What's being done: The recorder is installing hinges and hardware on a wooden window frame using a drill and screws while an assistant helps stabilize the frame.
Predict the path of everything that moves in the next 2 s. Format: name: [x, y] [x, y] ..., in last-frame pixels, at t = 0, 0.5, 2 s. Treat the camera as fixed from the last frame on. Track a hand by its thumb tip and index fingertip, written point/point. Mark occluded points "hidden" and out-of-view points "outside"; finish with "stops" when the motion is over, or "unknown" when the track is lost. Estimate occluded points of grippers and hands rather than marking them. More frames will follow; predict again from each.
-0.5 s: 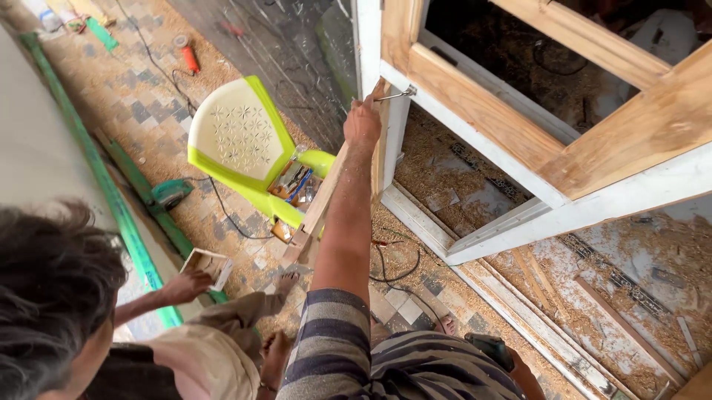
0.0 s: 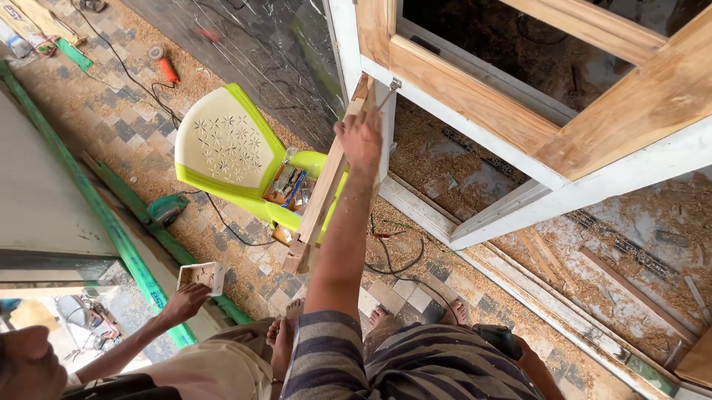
wooden window sash: [330, 178] [330, 178] [294, 159]
corded electric drill: hidden [493, 324] [512, 295]
left hand: [380, 115]/[374, 107] [334, 185]/[304, 170] [275, 185]/[245, 189]

